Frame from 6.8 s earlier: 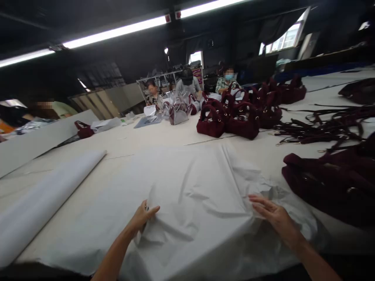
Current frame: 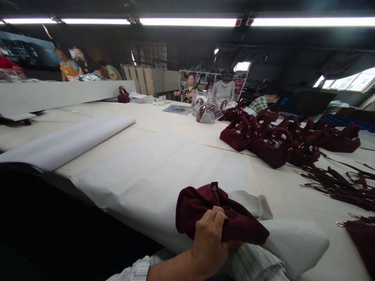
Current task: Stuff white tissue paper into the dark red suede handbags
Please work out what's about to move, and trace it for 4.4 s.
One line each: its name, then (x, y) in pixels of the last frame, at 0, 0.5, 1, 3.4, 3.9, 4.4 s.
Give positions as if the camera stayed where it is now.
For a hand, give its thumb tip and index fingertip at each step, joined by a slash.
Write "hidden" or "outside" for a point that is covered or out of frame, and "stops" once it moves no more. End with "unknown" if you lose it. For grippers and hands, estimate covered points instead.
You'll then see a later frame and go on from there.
white tissue paper sheet: (284, 237) (256, 201) (233, 170) hidden hidden (198, 197)
dark red suede handbag: (214, 212) (204, 201) (201, 205) (217, 235) (218, 238) (204, 214)
left hand: (229, 231)/(230, 225) (206, 201)/(201, 195) (216, 216)/(202, 211) (202, 199)/(207, 192) (204, 215)/(211, 196) (191, 192)/(189, 192)

